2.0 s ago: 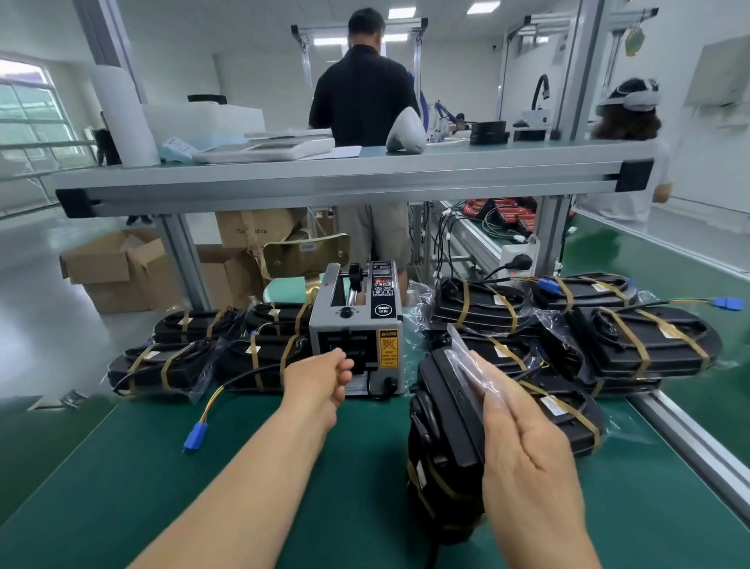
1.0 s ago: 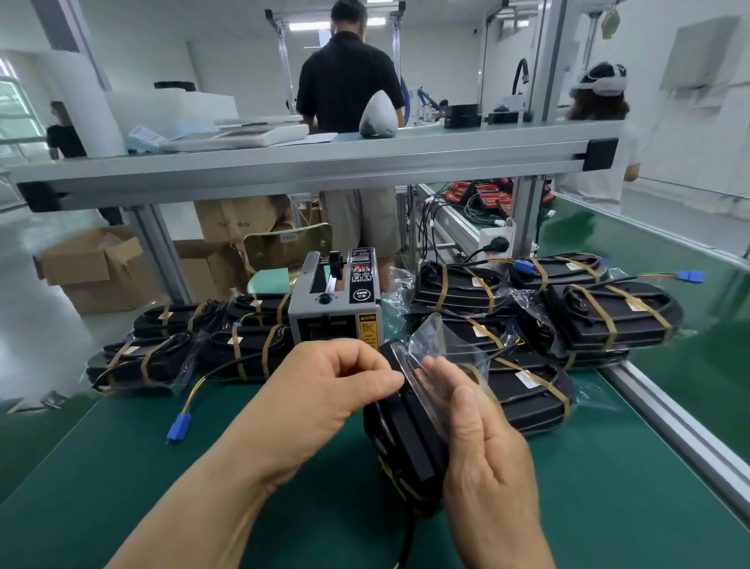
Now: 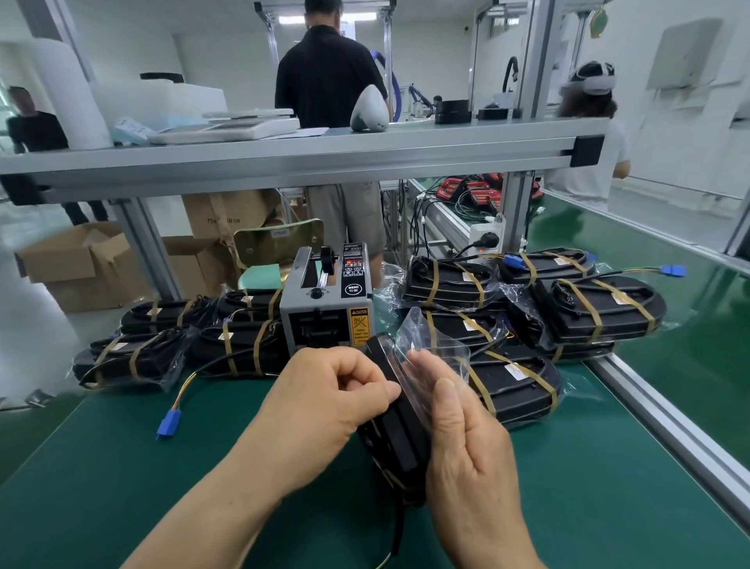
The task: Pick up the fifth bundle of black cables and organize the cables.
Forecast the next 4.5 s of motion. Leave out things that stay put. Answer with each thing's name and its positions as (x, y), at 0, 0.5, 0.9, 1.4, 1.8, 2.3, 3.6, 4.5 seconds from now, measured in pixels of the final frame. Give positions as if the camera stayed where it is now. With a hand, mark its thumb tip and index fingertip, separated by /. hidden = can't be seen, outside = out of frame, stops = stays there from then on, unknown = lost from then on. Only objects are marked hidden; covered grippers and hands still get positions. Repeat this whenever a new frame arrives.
black banded unit with cable in plastic wrap: (401, 420) (398, 420) (396, 421) (395, 420) (392, 422) (390, 414) (384, 442) (381, 436)
left hand: (404, 386)/(385, 398) (398, 386)/(387, 399) (399, 386)/(388, 399) (399, 381)/(375, 385) (393, 383)/(363, 388) (408, 427)/(373, 310) (363, 430)/(359, 412) (336, 329)/(330, 338)
right hand: (446, 387)/(413, 350) (446, 391)/(415, 352) (439, 390)/(412, 353) (441, 386)/(410, 351) (440, 391)/(409, 359) (438, 390)/(408, 351) (400, 449)/(416, 449) (402, 435)/(415, 449)

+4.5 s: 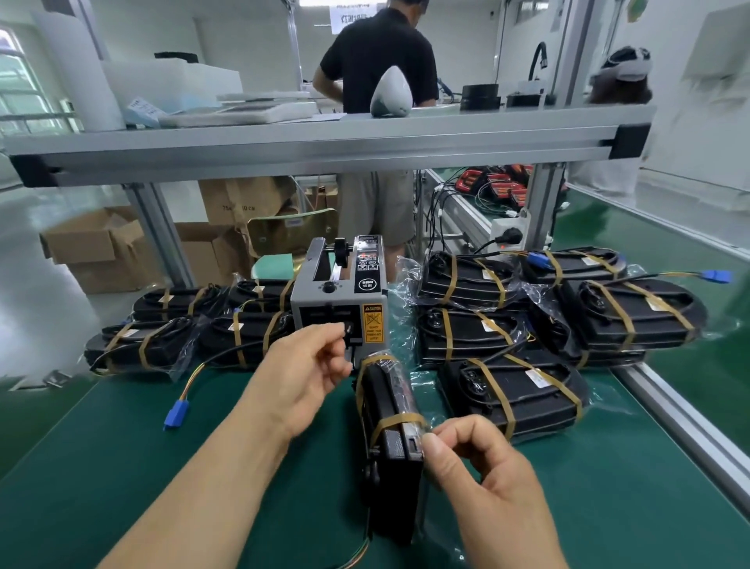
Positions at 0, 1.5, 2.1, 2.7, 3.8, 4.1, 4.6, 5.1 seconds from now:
black banded unit with cable in plastic wrap: (393, 446) (378, 462) (379, 463) (384, 456) (387, 447) stops
left hand: (348, 327)/(342, 337) (388, 441)/(379, 449) (400, 436)/(382, 426) (405, 473)/(367, 436) (332, 320)/(330, 325) (329, 317)/(327, 321) (387, 362)/(379, 369) (379, 358)/(377, 366)
right hand: (416, 445)/(430, 463) (396, 446)/(404, 471) (395, 451)/(406, 476) (360, 375)/(390, 363) (392, 352)/(404, 377) (391, 351)/(403, 376) (388, 353)/(400, 377) (388, 354)/(394, 374)

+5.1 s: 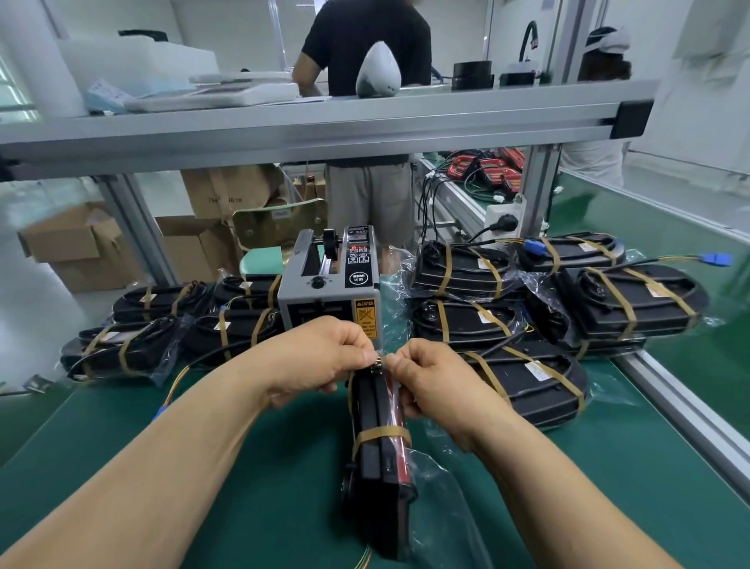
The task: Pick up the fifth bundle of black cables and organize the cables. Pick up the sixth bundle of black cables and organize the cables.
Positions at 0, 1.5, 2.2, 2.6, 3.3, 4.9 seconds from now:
black banded unit with cable in plastic wrap: (381, 452) (377, 452) (374, 466) (401, 477) (44, 422) (51, 428)
left hand: (373, 357)/(371, 366) (371, 351)/(362, 354) (370, 385)/(365, 361) (330, 429)/(349, 399) (40, 413)/(73, 441) (29, 415)/outside
right hand: (383, 353)/(390, 374) (376, 353)/(387, 375) (377, 357)/(389, 379) (375, 401)/(399, 337) (230, 371)/(238, 361) (87, 458)/(135, 396)

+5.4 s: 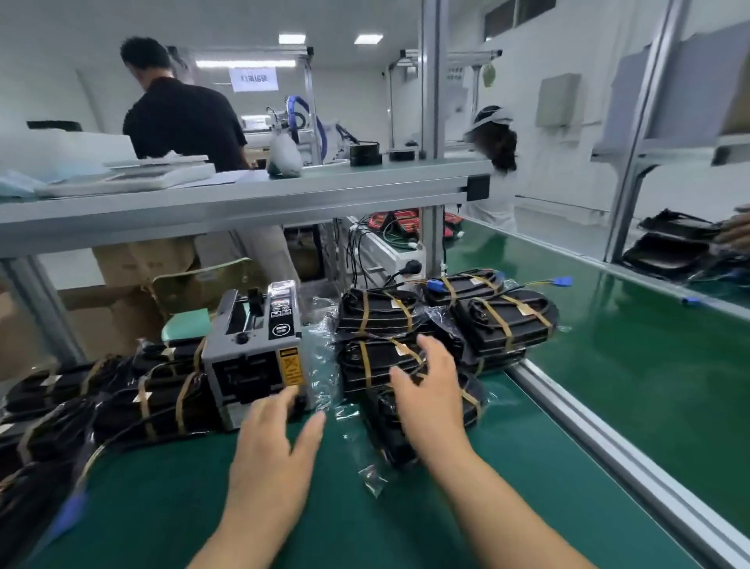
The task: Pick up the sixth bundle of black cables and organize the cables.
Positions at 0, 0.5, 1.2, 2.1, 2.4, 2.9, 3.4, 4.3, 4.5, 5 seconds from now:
black banded unit with cable in plastic wrap: (420, 417) (418, 408) (360, 486) (327, 523) (369, 481) (372, 459) (372, 458) (349, 467) stops
left hand: (320, 407)/(298, 378) (414, 408)/(392, 378) (306, 488)/(299, 465) (323, 392)/(320, 396) (186, 316)/(201, 328) (245, 387)/(251, 391) (250, 372)/(245, 375) (345, 390)/(330, 394) (344, 393)/(328, 399) (343, 394)/(326, 407)
right hand: (393, 367)/(415, 335) (449, 387)/(480, 381) (343, 481)/(351, 396) (312, 550)/(302, 437) (342, 492)/(345, 406) (342, 455)/(368, 385) (340, 450)/(365, 380) (315, 484)/(333, 396) (315, 481)/(326, 398) (313, 482)/(322, 410)

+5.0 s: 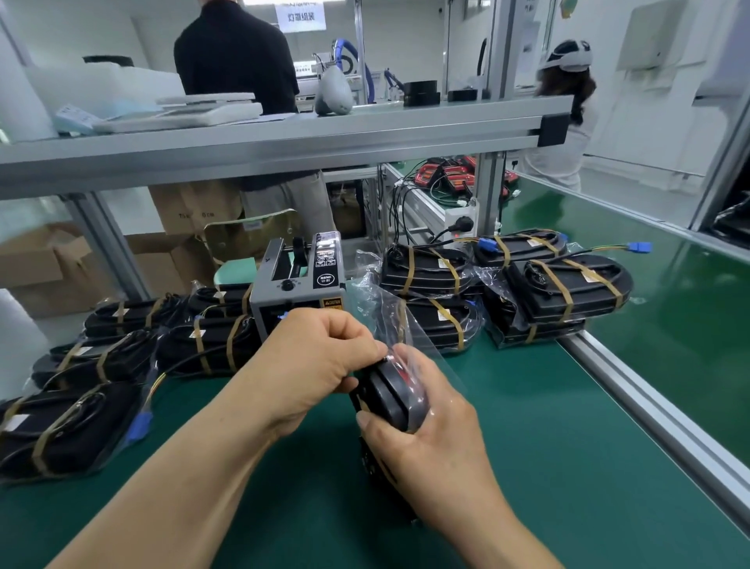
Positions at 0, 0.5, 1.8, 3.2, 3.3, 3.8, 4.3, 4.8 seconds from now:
black banded unit with cable in plastic wrap: (391, 422) (387, 424) (375, 427) (381, 424) (381, 424) (382, 430) (387, 447) (390, 443)
left hand: (389, 346)/(373, 358) (381, 346)/(374, 348) (394, 524)/(381, 446) (291, 318)/(291, 322) (293, 319)/(291, 320) (348, 358)/(340, 369) (393, 412)/(386, 412) (398, 414)/(390, 421)
right hand: (356, 429)/(369, 359) (355, 432)/(362, 362) (346, 539)/(393, 411) (401, 457)/(408, 413) (399, 457)/(408, 412) (399, 448)/(403, 412) (402, 438)/(395, 430) (411, 439)/(400, 419)

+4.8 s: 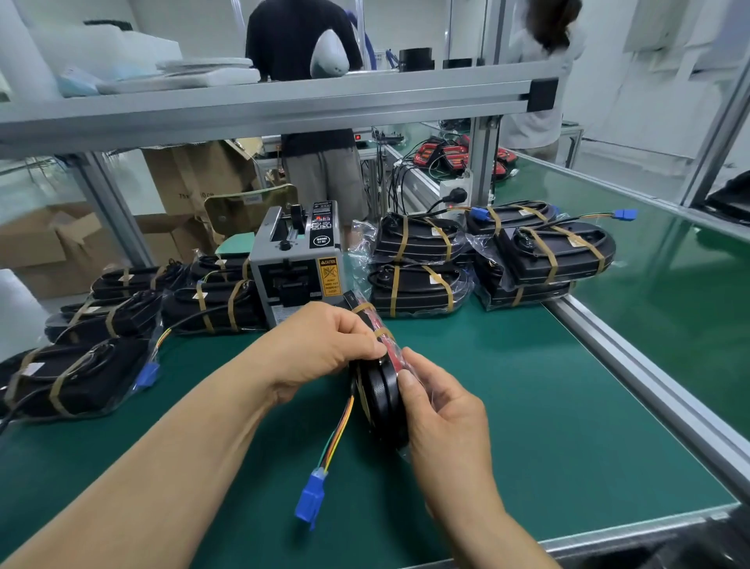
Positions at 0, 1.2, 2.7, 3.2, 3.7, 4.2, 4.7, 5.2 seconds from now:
left hand: (386, 352)/(377, 356) (395, 342)/(380, 337) (365, 283)/(353, 303) (289, 275)/(297, 285) (289, 279)/(292, 285) (309, 277)/(303, 278) (351, 292)/(347, 295) (353, 291)/(348, 296)
right hand: (396, 372)/(386, 352) (401, 375)/(390, 350) (331, 321)/(346, 334) stops

